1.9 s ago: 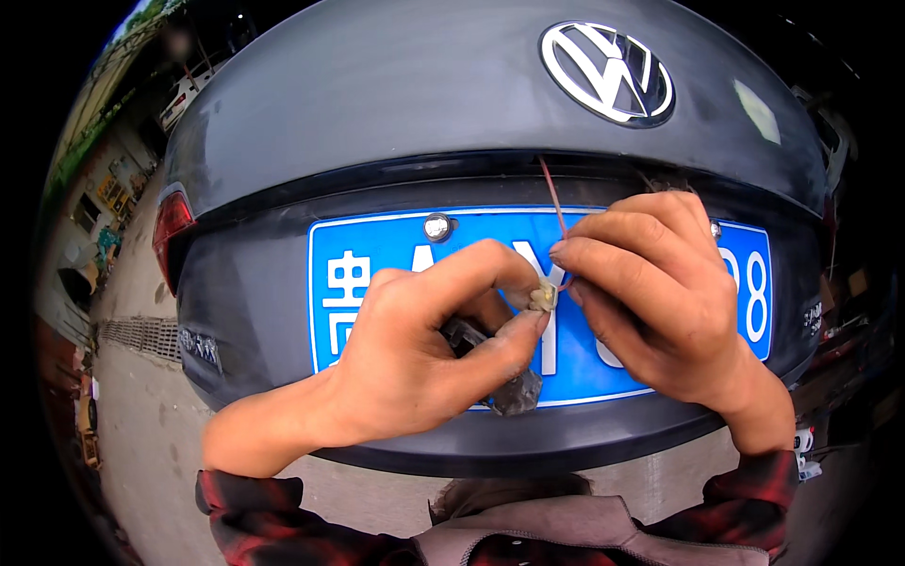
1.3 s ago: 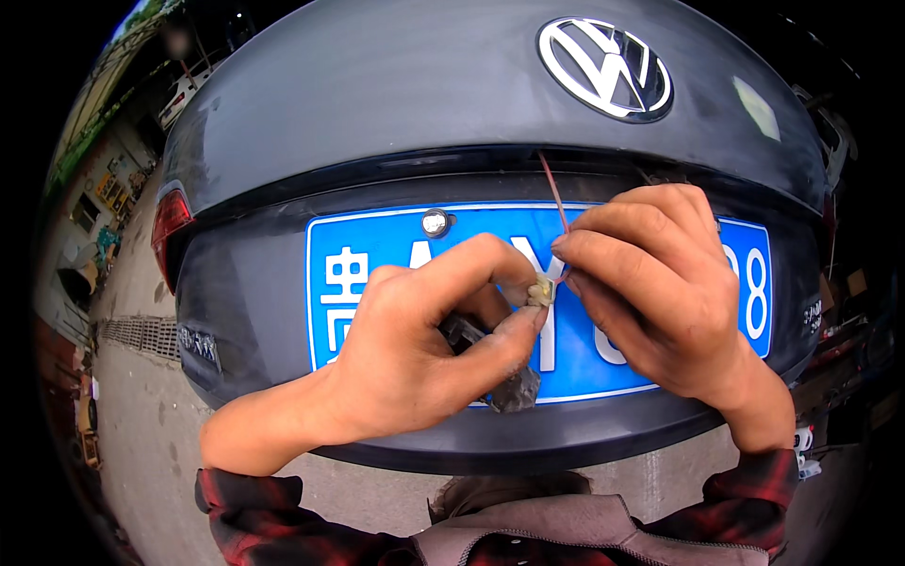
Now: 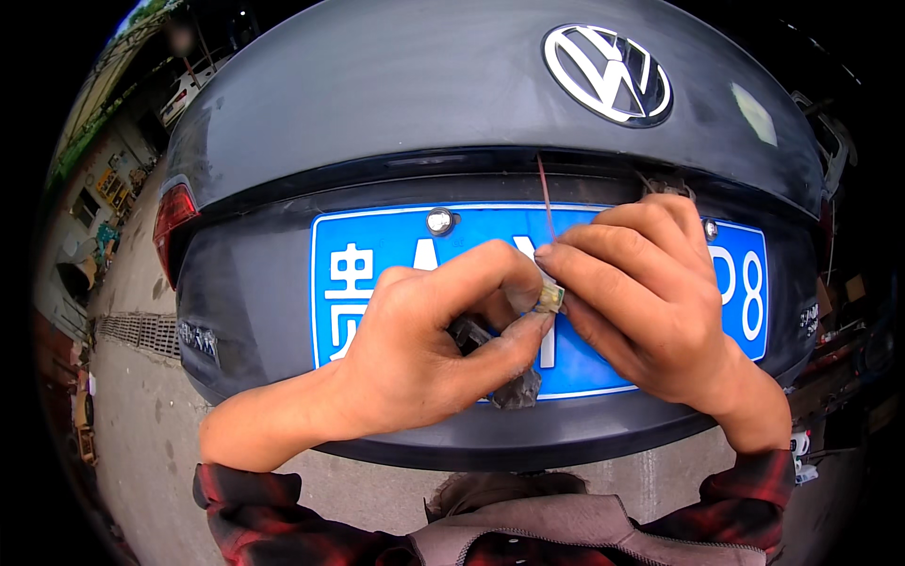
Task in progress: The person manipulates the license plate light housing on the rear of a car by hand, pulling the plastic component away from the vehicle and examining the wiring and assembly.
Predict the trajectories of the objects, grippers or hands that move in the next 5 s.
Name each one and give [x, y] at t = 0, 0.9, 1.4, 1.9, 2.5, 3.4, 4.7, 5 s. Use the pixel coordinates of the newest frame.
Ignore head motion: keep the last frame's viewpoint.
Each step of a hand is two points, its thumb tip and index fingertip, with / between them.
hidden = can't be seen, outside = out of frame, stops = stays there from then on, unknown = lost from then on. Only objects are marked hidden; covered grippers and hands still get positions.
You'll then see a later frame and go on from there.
red wire with small beige connector: [549, 294] [570, 244] [621, 181] hidden hidden hidden hidden hidden
grey plastic handle switch block: [505, 379] [498, 369] [497, 368] [497, 361] [469, 359] [485, 367] [380, 278] [421, 309]
left hand: [530, 334]/[522, 302] [520, 310]/[522, 276] [525, 305]/[522, 281] [529, 294]/[521, 276] [506, 285]/[501, 276] [517, 300]/[512, 285] [393, 178]/[407, 206] [420, 240]/[451, 236]
right hand: [575, 294]/[560, 253] [583, 286]/[582, 255] [627, 236]/[622, 206] [595, 240]/[602, 177] [544, 214]/[590, 178] [563, 235]/[600, 176] [504, 345]/[517, 291] [478, 353]/[480, 278]

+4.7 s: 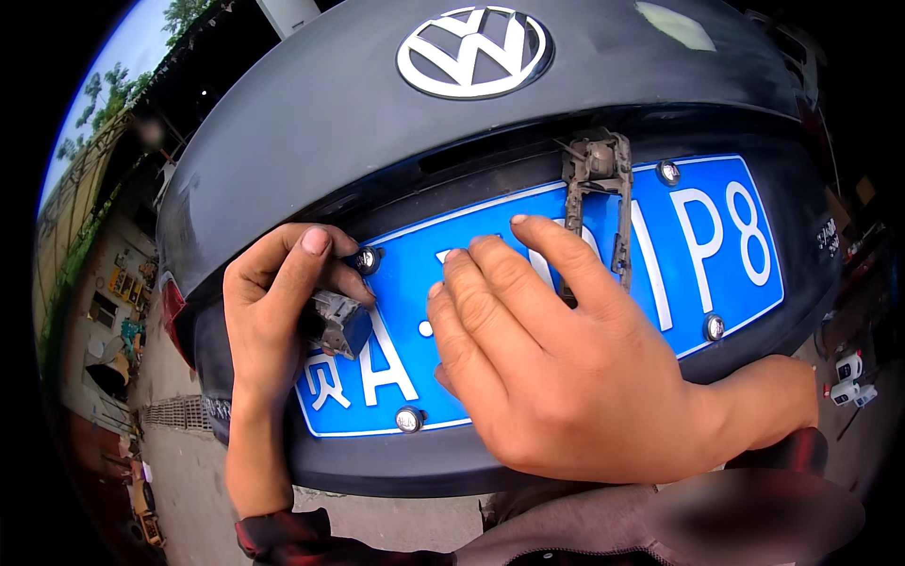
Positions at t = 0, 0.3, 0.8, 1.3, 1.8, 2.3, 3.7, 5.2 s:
grey plastic handle switch block: [337, 323] [364, 346] [461, 402] [474, 460] [475, 455] [477, 454] [607, 211] [487, 243]
dusty rectangular plastic light housing frame: [597, 212] [597, 212] [597, 212] [597, 212] [597, 212] [597, 212] [597, 212] [535, 229]
left hand: [317, 229]/[349, 248] [346, 282]/[388, 266] [323, 321]/[404, 255] [524, 232]/[517, 155] [544, 225]/[507, 154] [501, 218]/[492, 159] [581, 277]/[572, 187] [488, 210]/[509, 219]
right hand: [467, 362]/[464, 304] [430, 377]/[408, 303] [501, 431]/[516, 364] [507, 483]/[514, 421] [509, 475]/[520, 414] [512, 478]/[521, 413] [610, 293]/[627, 186] [566, 251]/[556, 150]

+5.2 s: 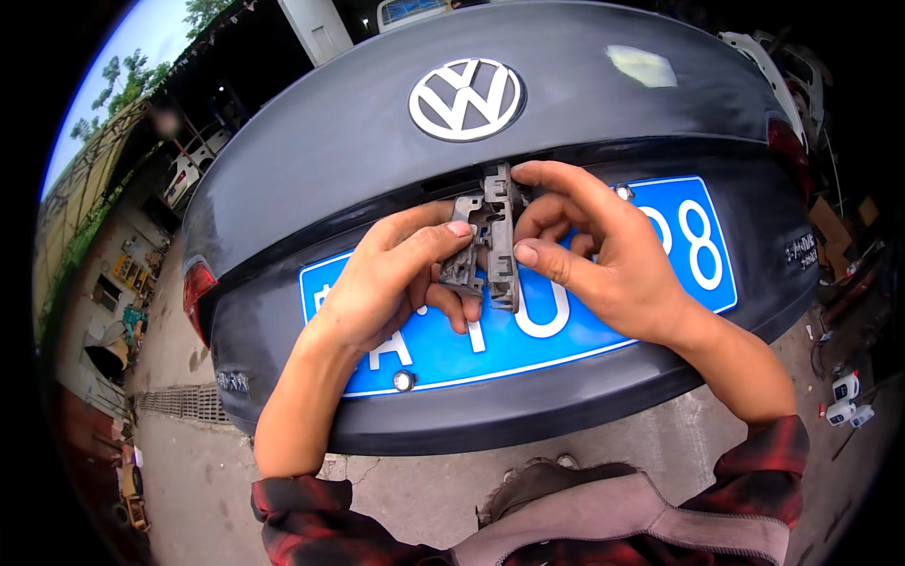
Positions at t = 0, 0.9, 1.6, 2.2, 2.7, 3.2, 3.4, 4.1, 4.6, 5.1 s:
grey plastic handle switch block: [465, 248] [450, 250] [435, 239] [415, 259] [434, 291] [442, 260] [453, 268] [466, 262] [457, 259] [464, 252]
dusty rectangular plastic light housing frame: [501, 238] [484, 254] [478, 263] [481, 268] [479, 260] [481, 255] [480, 256] [484, 249] stops
left hand: [464, 223]/[485, 230] [448, 218]/[453, 212] [435, 217]/[448, 212] [395, 218]/[446, 223] [426, 321]/[446, 250] [425, 273]/[469, 246] [436, 273]/[477, 241] [491, 290]/[479, 193] [501, 315]/[460, 197] [476, 280]/[451, 205]
right hand: [521, 254]/[519, 179] [521, 243]/[508, 194] [520, 236]/[487, 186] [527, 246]/[499, 187] [522, 238]/[494, 182] [511, 229]/[492, 179] [504, 226]/[492, 180] [506, 226]/[499, 180] [505, 231]/[500, 187] [509, 232]/[498, 179]

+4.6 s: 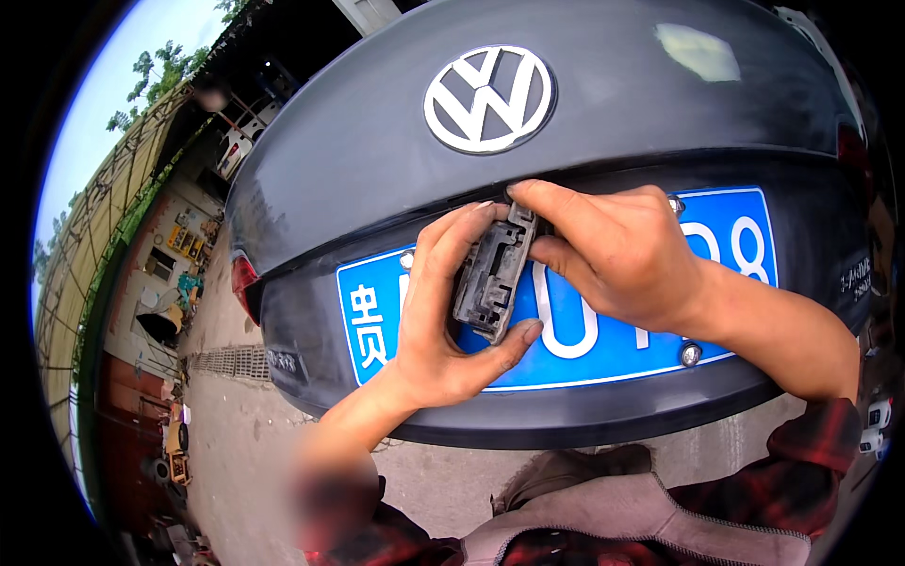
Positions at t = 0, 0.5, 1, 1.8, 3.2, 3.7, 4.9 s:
dusty rectangular plastic light housing frame: [512, 269] [519, 269] [522, 275] [521, 274] [529, 270] stops
left hand: [530, 330]/[489, 209] [503, 298]/[482, 213] [501, 299]/[492, 216] [488, 276]/[481, 212] [506, 295]/[497, 216] [512, 291]/[501, 220] [483, 268]/[483, 210]
right hand: [539, 244]/[531, 200] [544, 244]/[529, 191] [554, 246]/[534, 194] [562, 245]/[535, 195] [562, 241]/[531, 193] [560, 240]/[529, 197] [572, 238]/[532, 183]

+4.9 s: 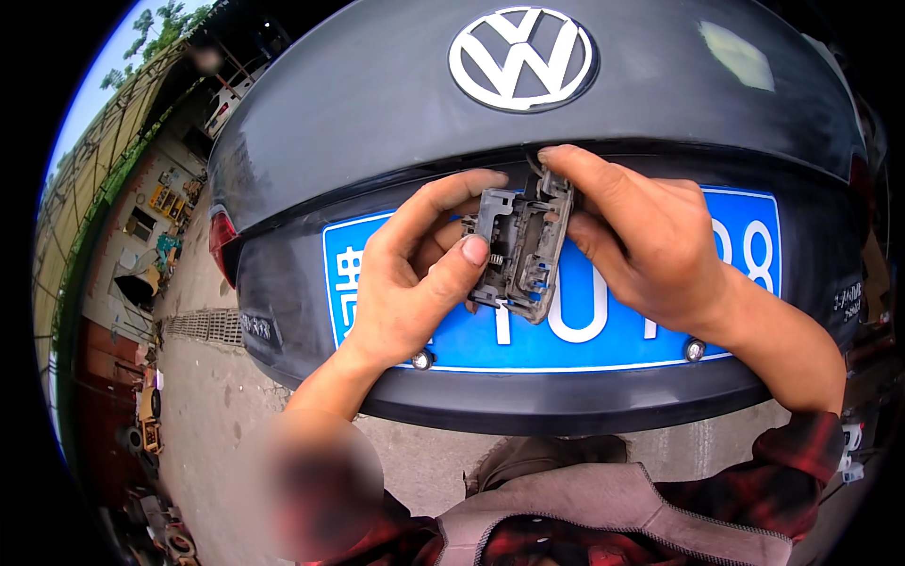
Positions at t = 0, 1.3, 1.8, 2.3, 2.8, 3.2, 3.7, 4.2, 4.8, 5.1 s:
grey plastic handle switch block: [496, 248] [486, 237] [492, 240] [512, 270] [523, 258] [528, 261] [525, 262] [520, 252] [475, 262] [508, 249]
dusty rectangular plastic light housing frame: [540, 245] [554, 241] [550, 244] [551, 243] [553, 246] [554, 250] [556, 253] [554, 250] [544, 241] [534, 253]
left hand: [489, 239]/[490, 177] [472, 230]/[483, 171] [478, 273]/[473, 159] [485, 310]/[519, 298] [510, 306]/[539, 305] [522, 336]/[555, 285] [516, 320]/[522, 202] [510, 321]/[508, 193] [497, 320]/[483, 213] [507, 232]/[489, 233]

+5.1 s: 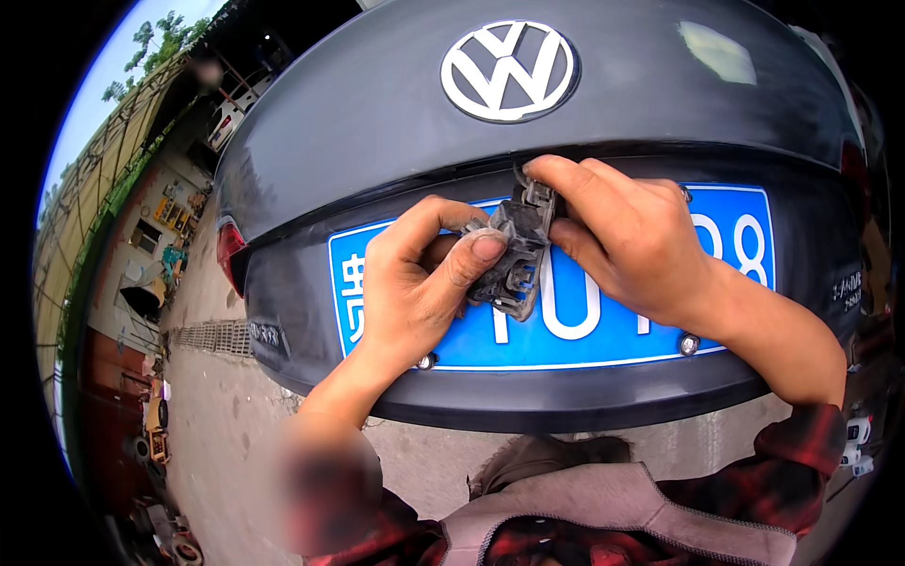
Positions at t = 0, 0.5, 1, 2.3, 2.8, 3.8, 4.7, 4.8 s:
grey plastic handle switch block: [502, 252] [493, 255] hidden [495, 251] [491, 250] [529, 247] [630, 189] [629, 193]
dusty rectangular plastic light housing frame: [527, 255] [528, 251] [521, 250] [535, 247] [537, 247] [557, 244] [627, 212] [627, 217]
left hand: [500, 235]/[485, 238] [476, 212]/[470, 239] unknown
right hand: [558, 225]/[543, 169] [555, 227]/[544, 171] [554, 229]/[542, 175] [566, 224]/[547, 163] [575, 216]/[543, 159] [570, 224]/[544, 156] [602, 223]/[579, 160] [604, 201]/[581, 167]

